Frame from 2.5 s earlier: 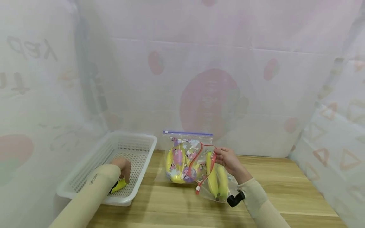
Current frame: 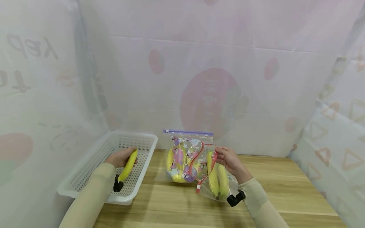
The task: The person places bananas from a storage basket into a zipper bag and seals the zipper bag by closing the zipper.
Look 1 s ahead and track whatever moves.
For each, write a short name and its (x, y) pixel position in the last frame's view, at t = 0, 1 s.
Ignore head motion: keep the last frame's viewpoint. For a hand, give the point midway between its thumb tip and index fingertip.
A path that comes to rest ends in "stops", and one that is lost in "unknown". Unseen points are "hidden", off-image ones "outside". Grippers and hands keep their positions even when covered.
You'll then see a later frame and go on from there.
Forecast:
yellow banana: (129, 165) (146, 149)
left hand: (133, 152) (141, 134)

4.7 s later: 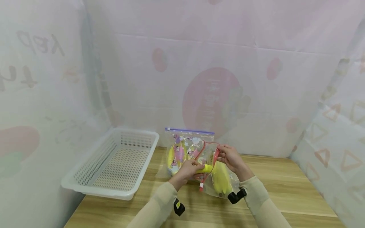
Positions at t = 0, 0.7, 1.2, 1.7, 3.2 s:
left hand: (199, 166) (200, 165) (195, 158) (200, 174) (197, 159)
right hand: (212, 147) (213, 147) (216, 145) (215, 145) (218, 141)

